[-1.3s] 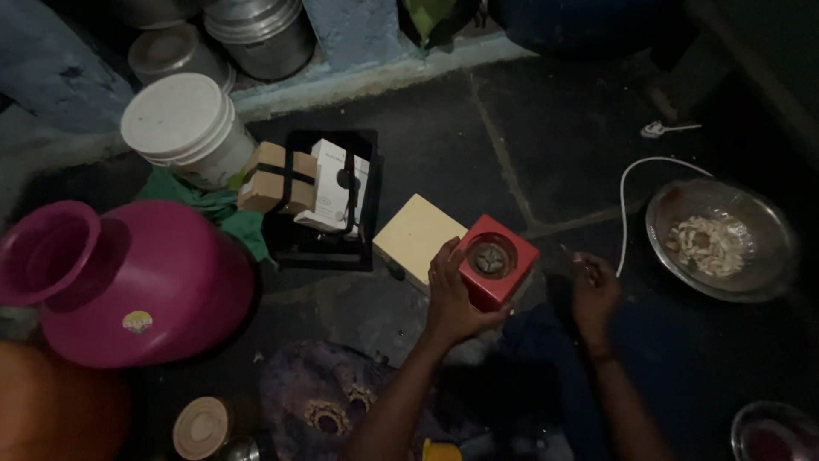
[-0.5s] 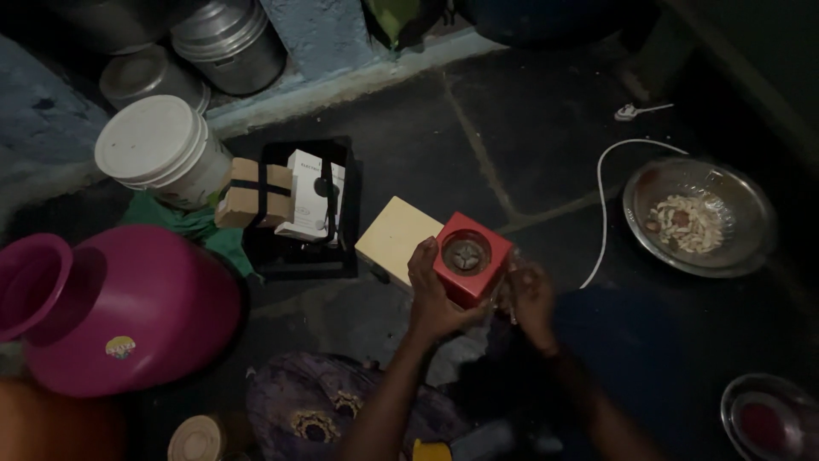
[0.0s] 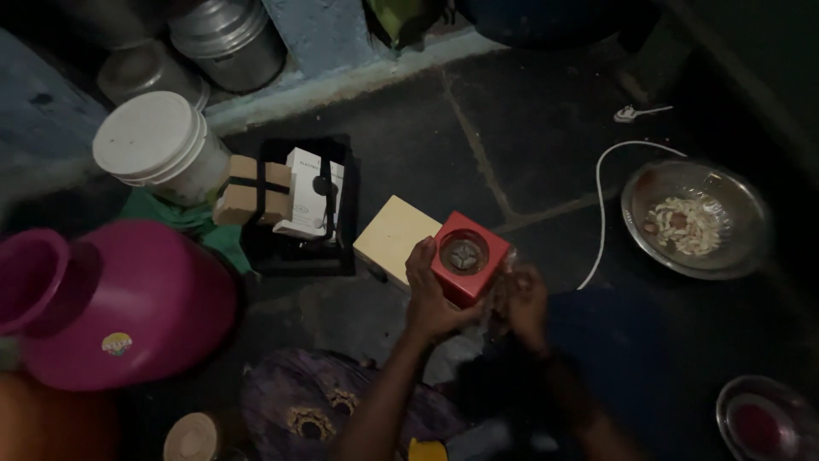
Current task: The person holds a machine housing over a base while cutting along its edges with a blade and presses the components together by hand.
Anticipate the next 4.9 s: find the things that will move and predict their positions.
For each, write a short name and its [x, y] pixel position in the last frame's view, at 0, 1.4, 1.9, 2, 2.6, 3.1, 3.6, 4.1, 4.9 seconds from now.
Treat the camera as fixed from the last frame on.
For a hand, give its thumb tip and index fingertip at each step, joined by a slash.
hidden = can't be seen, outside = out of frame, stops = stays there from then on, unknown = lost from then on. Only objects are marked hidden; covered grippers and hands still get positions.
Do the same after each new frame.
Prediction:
right hand: [506, 269]/[507, 274] [505, 269]/[506, 270] [507, 270]/[507, 275] [509, 269]/[508, 274] [508, 270]/[506, 273] [507, 278]/[510, 270] [507, 278]/[505, 276] [510, 274]/[507, 271] [506, 285]/[504, 283]

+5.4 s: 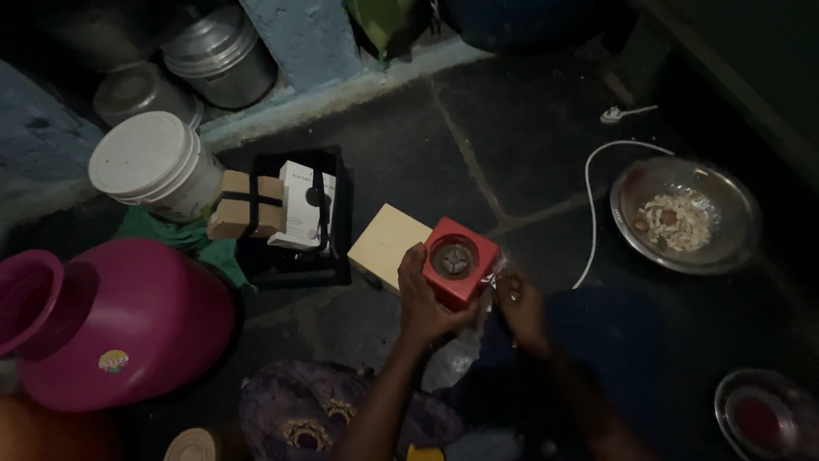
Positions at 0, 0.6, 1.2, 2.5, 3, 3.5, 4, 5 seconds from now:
small blade with yellow handle: [500, 282] [496, 271] [500, 266] [502, 268] [504, 267] [501, 263] stops
right hand: [500, 281]/[498, 277] [494, 273]/[493, 266] [498, 264]/[497, 260] stops

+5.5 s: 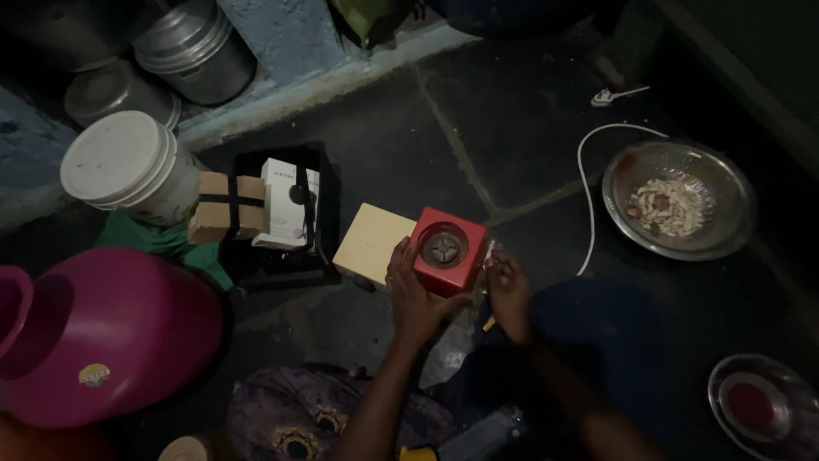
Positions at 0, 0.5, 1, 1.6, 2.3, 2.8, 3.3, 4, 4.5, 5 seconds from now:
small blade with yellow handle: [493, 270] [495, 272] [495, 300] [483, 318] [477, 310] [479, 308] [479, 295] [479, 302] [481, 301] [486, 298]
left hand: [471, 296]/[412, 242] [471, 295]/[413, 243] [470, 296]/[414, 244] [470, 295]/[424, 243] [463, 294]/[424, 242] [456, 288]/[432, 251] [442, 283]/[430, 248] [436, 276]/[426, 243] stops
right hand: [490, 264]/[490, 254] [491, 267]/[492, 258] [484, 283]/[480, 288] [486, 302]/[475, 297] [474, 307]/[474, 299] [470, 308]/[474, 296] [474, 299]/[476, 286] [471, 304]/[473, 291] [476, 302]/[478, 288] [481, 296]/[481, 284]

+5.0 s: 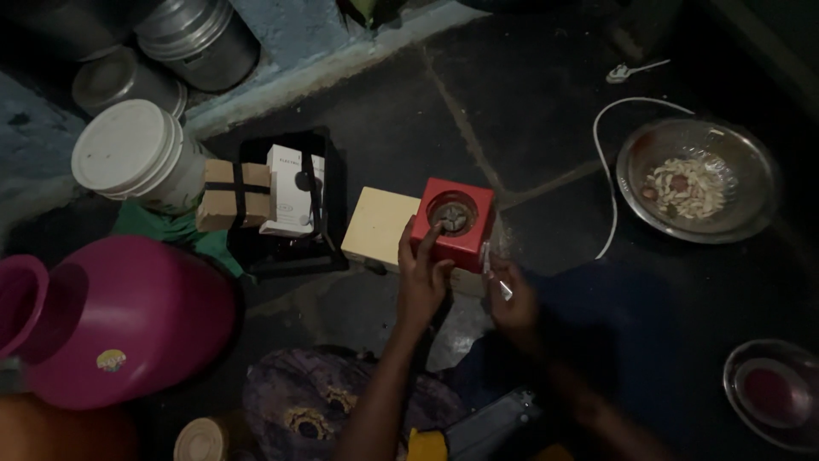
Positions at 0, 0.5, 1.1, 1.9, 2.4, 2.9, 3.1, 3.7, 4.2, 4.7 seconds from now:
right hand: [491, 274]/[491, 262] [486, 268]/[485, 257] [486, 270]/[486, 261] [489, 266]/[488, 257] [485, 283]/[484, 278] [484, 278]/[484, 263] [484, 274]/[484, 261] [479, 278]/[480, 266] [479, 279]/[478, 272] [479, 279]/[477, 272]

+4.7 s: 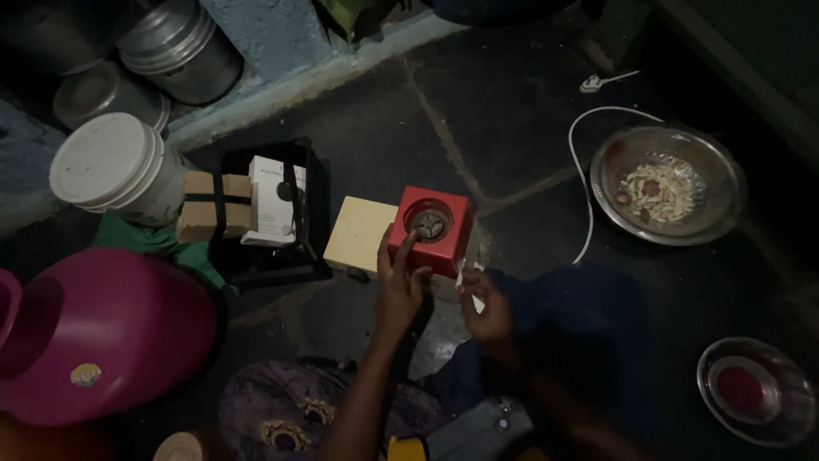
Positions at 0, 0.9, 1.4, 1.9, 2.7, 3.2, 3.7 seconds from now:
small blade with yellow handle: [470, 291] [470, 289] [473, 288] [475, 273] [476, 249] [482, 268] [485, 289]
right hand: [463, 287]/[461, 280] [461, 286]/[461, 274] [466, 287]/[465, 276] [473, 273]/[471, 265] [477, 255]/[476, 247] [479, 249]/[477, 248] [474, 265]/[470, 264]

